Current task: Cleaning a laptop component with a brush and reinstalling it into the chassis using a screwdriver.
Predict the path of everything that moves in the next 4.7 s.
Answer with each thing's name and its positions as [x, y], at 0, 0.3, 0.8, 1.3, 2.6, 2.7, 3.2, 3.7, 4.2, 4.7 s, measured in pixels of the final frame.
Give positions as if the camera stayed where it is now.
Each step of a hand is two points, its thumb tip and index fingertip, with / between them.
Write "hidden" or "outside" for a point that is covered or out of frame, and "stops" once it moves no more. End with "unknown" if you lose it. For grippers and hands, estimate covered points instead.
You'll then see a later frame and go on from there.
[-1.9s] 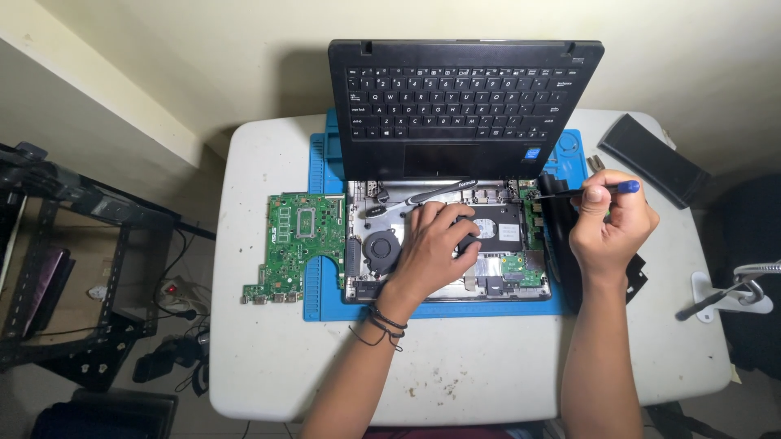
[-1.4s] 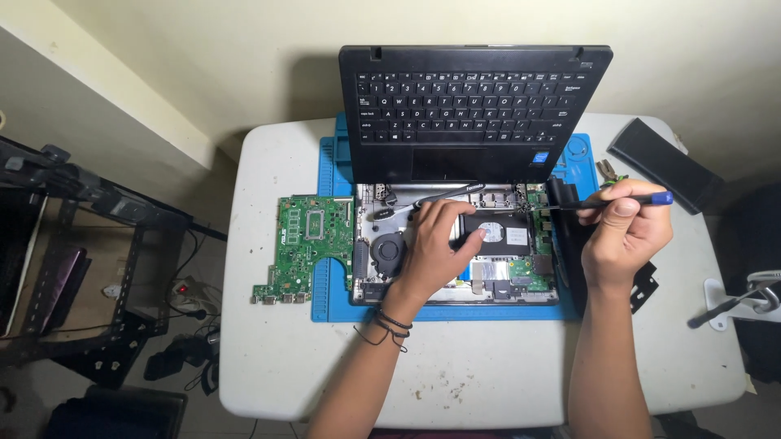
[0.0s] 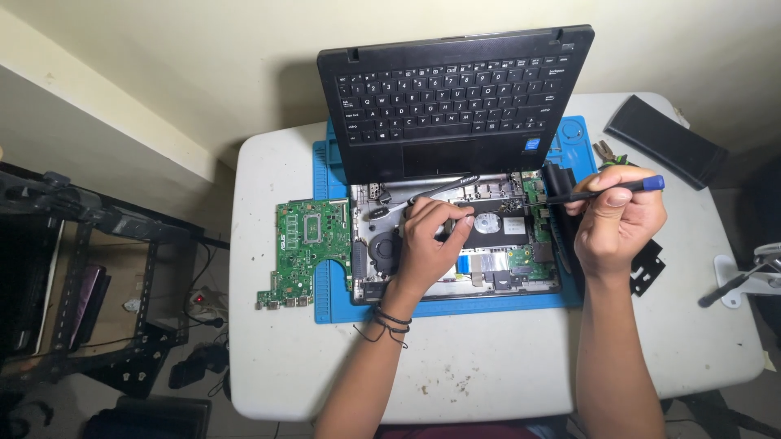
black precision screwdriver with blue cap: [591, 195] [584, 196] [594, 182] [582, 183] [544, 154] [542, 150] [543, 151] [534, 157] [535, 154] [543, 160]
left hand: [469, 218]/[468, 222] [471, 219]/[468, 223] [469, 226]/[474, 210] [468, 225]/[473, 214] [464, 224]/[469, 194] [464, 223]/[469, 194] [463, 223]/[469, 201] [464, 223]/[471, 204] stops
right hand: [618, 187]/[600, 186] [603, 186]/[591, 187] [614, 170]/[606, 180] [599, 170]/[590, 182] [553, 118]/[563, 103] [563, 116]/[552, 99] [549, 119]/[555, 106] [560, 116]/[544, 104] [557, 132]/[549, 106] [558, 118]/[564, 127]

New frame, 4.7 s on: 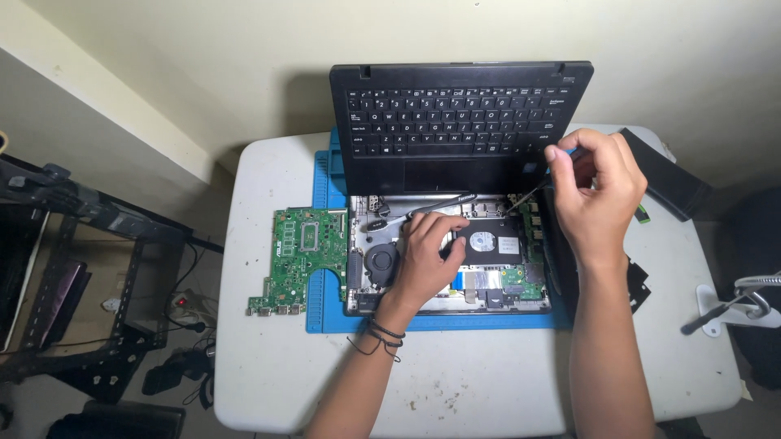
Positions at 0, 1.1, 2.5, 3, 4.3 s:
black precision screwdriver with blue cap: [541, 184] [541, 179] [554, 186] [517, 201] [508, 211]
right hand: [557, 145]/[562, 154] [549, 147]/[557, 145] [585, 161]/[592, 153] [553, 186]/[562, 171] [539, 199]/[547, 186]

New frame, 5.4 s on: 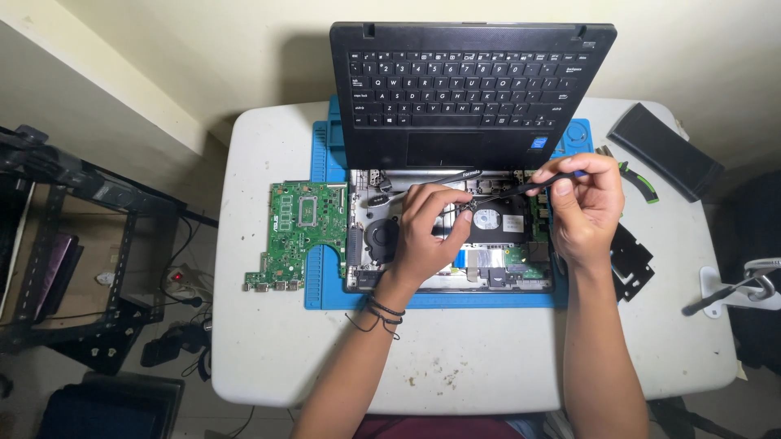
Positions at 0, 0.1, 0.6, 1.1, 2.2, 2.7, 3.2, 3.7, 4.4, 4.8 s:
black precision screwdriver with blue cap: [515, 191] [514, 192] [511, 194] [516, 190] [556, 174] [564, 176] [567, 177] [578, 176] [553, 208] [540, 217]
left hand: [468, 211]/[473, 200] [467, 212]/[473, 199] [467, 212]/[471, 207] [467, 210]/[469, 209] [444, 194]/[443, 192] [447, 196]/[448, 195] [447, 196]/[449, 195] [460, 206]/[456, 195] [466, 221]/[479, 222] [467, 223]/[480, 225]
right hand: [563, 178]/[569, 167] [563, 180]/[569, 169] [557, 184]/[561, 182] [560, 179]/[563, 174] [606, 162]/[618, 155] [615, 166]/[627, 157] [618, 170]/[632, 159] [633, 163]/[644, 156] [582, 189]/[581, 182] [569, 205]/[562, 194]

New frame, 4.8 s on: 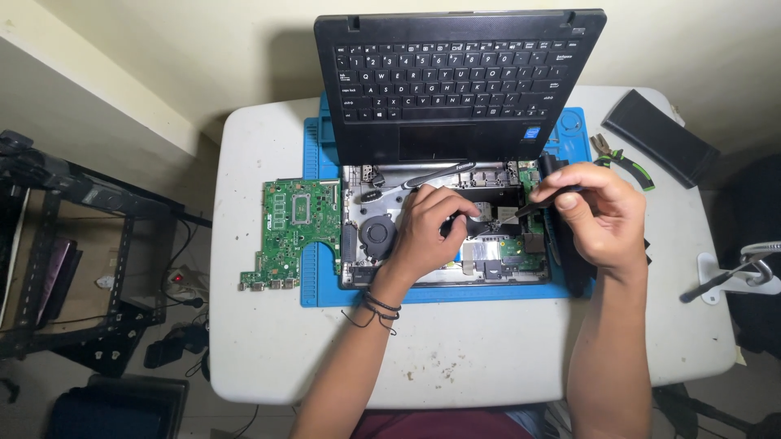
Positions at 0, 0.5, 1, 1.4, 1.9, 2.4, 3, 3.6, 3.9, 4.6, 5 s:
black precision screwdriver with blue cap: [533, 207] [500, 201] [497, 203] [504, 207] [506, 202] [504, 205] [506, 202] [504, 205] [505, 201] stops
left hand: [461, 216]/[474, 217] [475, 216]/[486, 212] [486, 224]/[483, 217] [460, 205]/[480, 206] [451, 208]/[475, 204] stops
right hand: [562, 194]/[555, 183] [503, 180]/[505, 165] [494, 169]/[492, 157] [509, 178]/[522, 159] [516, 174]/[510, 158] [506, 170]/[516, 165] [516, 181]/[507, 159] [506, 177]/[514, 163] [531, 161]/[517, 148] [516, 175]/[502, 150] [509, 166]/[519, 162]

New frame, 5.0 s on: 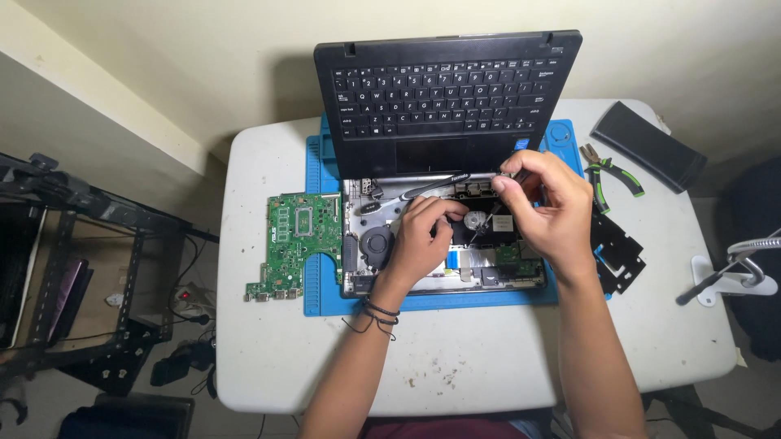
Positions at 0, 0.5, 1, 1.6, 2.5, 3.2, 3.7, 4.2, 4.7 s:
black precision screwdriver with blue cap: [499, 205] [494, 205] [494, 209] [489, 208] [492, 206] [493, 207] [508, 195] [511, 185] [506, 187]
left hand: [443, 217]/[465, 212] [441, 218]/[466, 211] [440, 219]/[466, 212] [441, 220]/[465, 212] [441, 219]/[467, 210] [441, 219]/[464, 214] [444, 218]/[466, 208] [458, 215]/[465, 203] [457, 215]/[460, 203]
right hand: [497, 175]/[506, 171] [496, 181]/[500, 171] [498, 186]/[495, 174] [494, 187]/[492, 171] [488, 183]/[493, 170] [492, 174]/[500, 163] [517, 167]/[524, 150] [555, 160]/[563, 146] [548, 159]/[556, 151]

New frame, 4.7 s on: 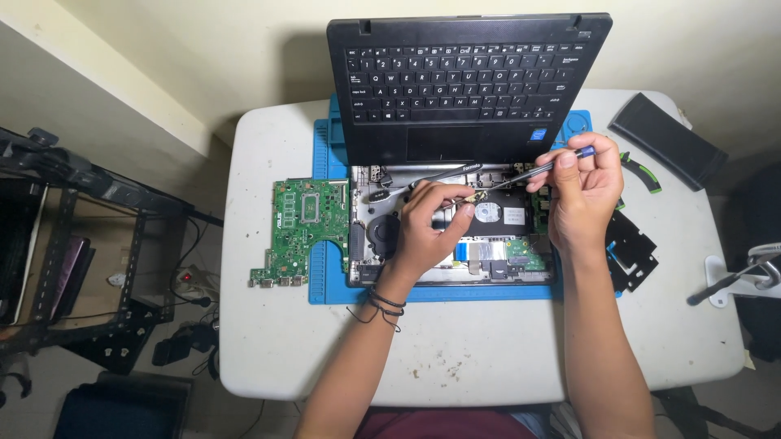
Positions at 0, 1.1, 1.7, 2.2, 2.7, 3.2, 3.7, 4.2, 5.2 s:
black precision screwdriver with blue cap: [521, 178] [525, 189] [524, 191] [525, 189] [568, 174] [573, 174] [595, 196] [575, 207] [562, 203]
left hand: [470, 206]/[473, 194] [470, 207]/[474, 208] [475, 210]/[471, 210] [463, 202]/[467, 203] [444, 193]/[448, 193] [452, 195]/[456, 194] [481, 222]/[484, 201] [482, 232]/[490, 226] [480, 236]/[484, 226]
right hand: [567, 150]/[575, 142] [559, 170]/[573, 166] [563, 174]/[574, 171] [566, 174]/[579, 173] [623, 154]/[634, 156] [632, 157]/[644, 153] [651, 172]/[661, 167] [605, 175]/[606, 170] [578, 173]/[584, 158]

